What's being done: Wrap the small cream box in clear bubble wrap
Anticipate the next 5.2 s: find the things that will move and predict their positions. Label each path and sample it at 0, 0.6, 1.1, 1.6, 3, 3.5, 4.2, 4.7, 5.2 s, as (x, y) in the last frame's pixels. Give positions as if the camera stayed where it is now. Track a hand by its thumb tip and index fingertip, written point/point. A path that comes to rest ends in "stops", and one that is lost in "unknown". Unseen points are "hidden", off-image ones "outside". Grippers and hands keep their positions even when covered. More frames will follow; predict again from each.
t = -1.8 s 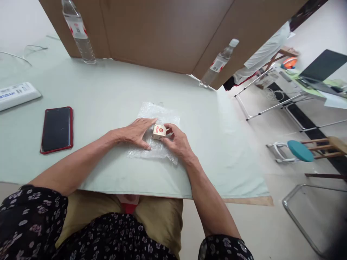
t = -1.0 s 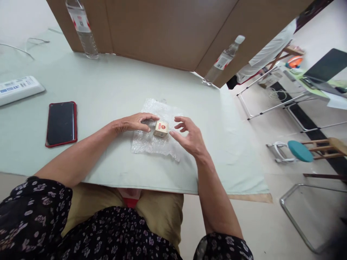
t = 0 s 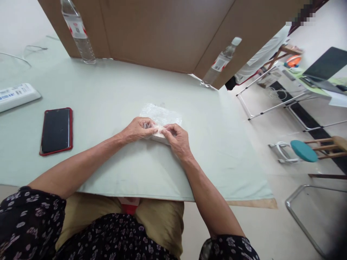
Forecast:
small cream box: (159, 134) (160, 135) (157, 134) hidden (162, 133) (165, 136) hidden hidden hidden
clear bubble wrap sheet: (160, 123) (162, 125) (161, 124) (157, 124) (168, 125) (170, 131) (166, 125) (164, 124) (163, 125)
left hand: (159, 130)/(151, 132) (158, 131)/(152, 131) (158, 129)/(151, 130) (144, 125)/(139, 120) (158, 133)/(159, 131) (160, 135)/(163, 132) (160, 136)/(164, 134) (159, 137)/(165, 126) (159, 133)/(156, 134)
right hand: (162, 129)/(164, 131) (163, 129)/(165, 132) (159, 137)/(158, 134) (154, 137)/(152, 131) (166, 138)/(165, 136) (176, 134)/(186, 127) (167, 127)/(175, 116) (164, 134)/(163, 120) (169, 131)/(168, 117)

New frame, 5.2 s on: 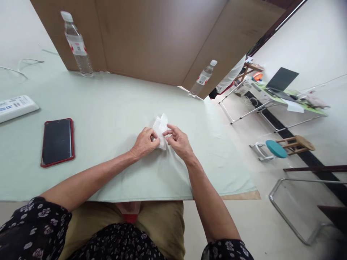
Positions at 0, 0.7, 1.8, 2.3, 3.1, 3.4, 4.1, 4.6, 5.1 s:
clear bubble wrap sheet: (160, 132) (160, 131) (163, 139) (164, 141) (160, 141) (160, 142) (161, 145) (160, 144) (156, 142)
left hand: (157, 139)/(155, 140) (157, 140)/(161, 135) (162, 146)/(163, 135) (164, 142)/(163, 134) (164, 138)/(164, 135) (162, 140)/(163, 134) (164, 146)/(165, 139) (162, 140)/(161, 140) (158, 138)/(159, 134)
right hand: (167, 138)/(165, 124) (159, 127)/(162, 128) (164, 137)/(164, 137) (165, 145)/(168, 133) (163, 143)/(167, 127) (164, 140)/(167, 129) (165, 135)/(164, 135) (164, 137)/(160, 139) (158, 146)/(157, 140)

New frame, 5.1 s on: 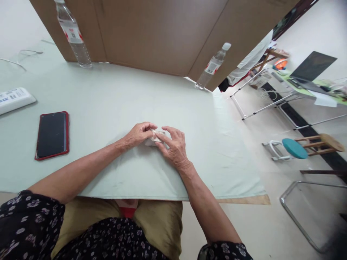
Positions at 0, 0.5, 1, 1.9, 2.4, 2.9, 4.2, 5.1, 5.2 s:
small cream box: (156, 138) (156, 138) (158, 138) (155, 138) (156, 137) (156, 146) (156, 147) (161, 139) (161, 139)
clear bubble wrap sheet: (155, 138) (155, 138) (157, 138) (154, 139) (155, 138) (157, 136) (161, 135) (159, 130) (160, 136)
left hand: (156, 134)/(157, 130) (155, 135)/(158, 130) (154, 136)/(157, 133) (151, 130)/(152, 128) (151, 129)/(153, 129) (153, 128)/(151, 129) (150, 130)/(144, 134) (148, 133)/(156, 126) (145, 142)/(151, 143)
right hand: (156, 142)/(155, 136) (155, 141)/(156, 137) (154, 142)/(156, 131) (160, 139)/(157, 136) (160, 129)/(158, 131) (162, 103)/(161, 106) (173, 121)/(169, 123) (176, 140)/(173, 138) (174, 148)/(171, 149)

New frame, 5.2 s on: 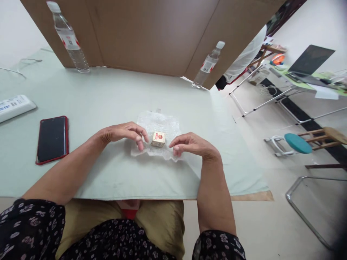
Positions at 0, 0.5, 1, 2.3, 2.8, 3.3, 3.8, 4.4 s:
small cream box: (158, 139) (172, 127) (197, 126) (183, 119) (155, 134) stops
clear bubble wrap sheet: (158, 135) (156, 140) (157, 138) (152, 134) (152, 134) (152, 134) (152, 134) (152, 125)
left hand: (143, 142)/(149, 143) (148, 142)/(154, 129) (144, 129)/(142, 119) (151, 149)/(155, 123) (142, 141)/(154, 121) (141, 141)/(154, 123) (142, 141)/(153, 123) (151, 132)/(156, 125)
right hand: (172, 147)/(169, 148) (169, 130)/(170, 121) (178, 128)/(182, 126) (180, 125)/(184, 112) (156, 141)/(153, 127) (157, 140)/(154, 126) (159, 143)/(158, 128) (161, 136)/(159, 137)

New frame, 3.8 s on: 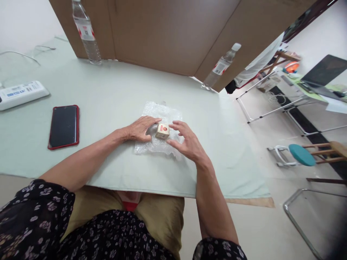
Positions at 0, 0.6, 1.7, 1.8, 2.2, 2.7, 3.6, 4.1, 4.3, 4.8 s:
clear bubble wrap sheet: (159, 131) (161, 122) (164, 124) (165, 124) (164, 125) (164, 125) (164, 126) (164, 125) (162, 125) (160, 125)
left hand: (149, 137)/(162, 121) (160, 129)/(165, 123) (162, 131)/(158, 132) (162, 131)/(158, 132) (162, 130)/(158, 132) (162, 131)/(156, 133) (161, 132)/(157, 133) (161, 131)/(156, 132) (153, 132)/(157, 127) (144, 131)/(139, 123)
right hand: (167, 141)/(167, 126) (169, 134)/(168, 135) (165, 131)/(169, 134) (166, 132)/(168, 134) (166, 131)/(168, 135) (166, 132)/(168, 134) (167, 131)/(168, 135) (159, 138)/(159, 137) (158, 139)/(157, 135) (155, 138)/(156, 134)

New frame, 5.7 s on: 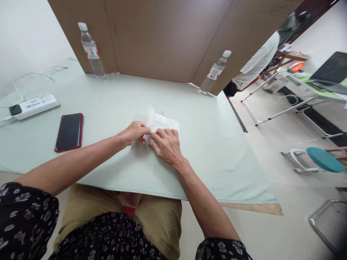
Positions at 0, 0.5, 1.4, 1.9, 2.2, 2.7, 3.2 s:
clear bubble wrap sheet: (161, 126) (164, 129) (164, 133) (163, 130) (162, 127) stops
left hand: (151, 134)/(147, 131) (156, 137)/(157, 138) (159, 139)/(161, 138) (159, 140)/(162, 138) (159, 140)/(163, 129) (161, 137)/(162, 130) (157, 140)/(160, 137)
right hand: (151, 141)/(151, 137) (161, 140)/(157, 140) (166, 137)/(177, 126) (163, 131)/(172, 121) (161, 131)/(169, 123) (162, 141)/(159, 126) (164, 135)/(163, 123)

